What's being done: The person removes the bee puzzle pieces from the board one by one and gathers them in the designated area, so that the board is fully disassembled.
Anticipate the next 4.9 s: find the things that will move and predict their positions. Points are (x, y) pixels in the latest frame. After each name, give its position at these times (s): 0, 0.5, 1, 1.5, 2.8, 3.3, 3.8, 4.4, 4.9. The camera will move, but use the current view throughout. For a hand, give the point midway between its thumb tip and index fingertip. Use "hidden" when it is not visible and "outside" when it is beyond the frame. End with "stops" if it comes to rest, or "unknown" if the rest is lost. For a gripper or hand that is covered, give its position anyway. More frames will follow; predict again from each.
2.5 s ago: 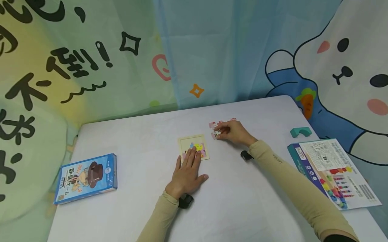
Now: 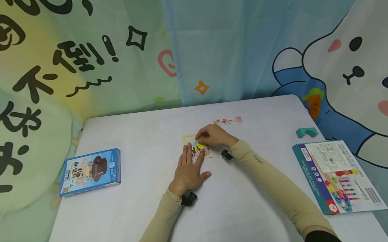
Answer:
puzzle piece with bee stripes and blue wing: (197, 147) (197, 146) (197, 146) (197, 146) (196, 142) (205, 138) (221, 136) (228, 131) (230, 131)
right hand: (202, 140) (203, 141) (204, 141) (203, 142) (202, 138) (213, 134) (226, 133) (233, 129) (236, 129)

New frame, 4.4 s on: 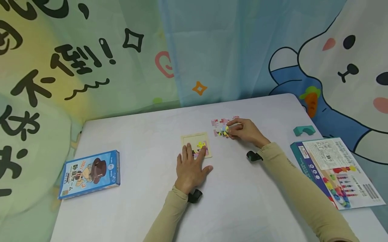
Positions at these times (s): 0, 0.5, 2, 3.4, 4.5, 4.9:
puzzle piece with yellow bee face: (202, 144) (202, 144) (202, 144) (201, 146) (201, 146) (215, 133)
right hand: (231, 128) (234, 128) (235, 130) (205, 143) (207, 144) (220, 136)

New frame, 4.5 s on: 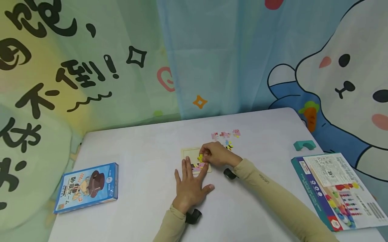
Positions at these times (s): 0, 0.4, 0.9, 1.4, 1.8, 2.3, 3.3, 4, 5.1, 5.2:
puzzle piece with yellow bee face: (201, 158) (215, 145) (238, 141) stops
right hand: (207, 156) (221, 148) (241, 139) (246, 141) (245, 143) (245, 142) (246, 142) (243, 139) (195, 161) (195, 161)

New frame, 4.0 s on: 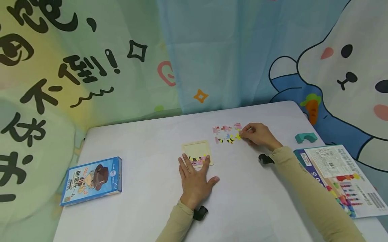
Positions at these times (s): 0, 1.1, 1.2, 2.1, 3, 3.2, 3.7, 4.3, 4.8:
pink corner puzzle piece with stripe: hidden (193, 163) (193, 163) (193, 163) (193, 162) (193, 161) (196, 148) (220, 140) (226, 148)
right hand: (244, 133) (197, 155) (196, 155) (195, 157) (196, 157) (196, 156) (201, 145) (223, 137) (230, 148)

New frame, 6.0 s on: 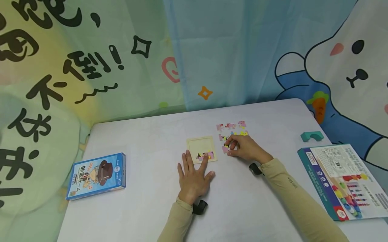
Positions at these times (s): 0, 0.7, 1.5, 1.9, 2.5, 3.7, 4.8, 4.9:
pink puzzle piece with bee legs: (202, 156) (202, 156) (201, 155) (201, 156) (200, 151) (231, 134) (240, 146) (240, 146)
right hand: (231, 149) (223, 143) (204, 152) (204, 154) (203, 150) (235, 130) (247, 144) (247, 145)

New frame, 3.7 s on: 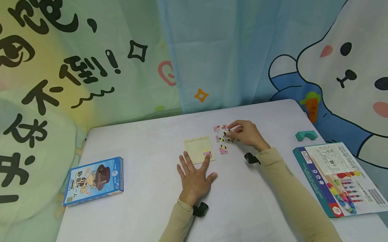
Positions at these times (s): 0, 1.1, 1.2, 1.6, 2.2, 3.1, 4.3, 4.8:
pink puzzle piece with bee legs: (228, 134) (237, 147) stops
pink corner puzzle piece with yellow spot: (207, 155) (207, 155) (207, 155) (207, 155) (207, 155) (208, 155) (212, 151) (236, 141)
right hand: (231, 131) (244, 145) (244, 145) (243, 146) (228, 143) (210, 154) (215, 150) (239, 142)

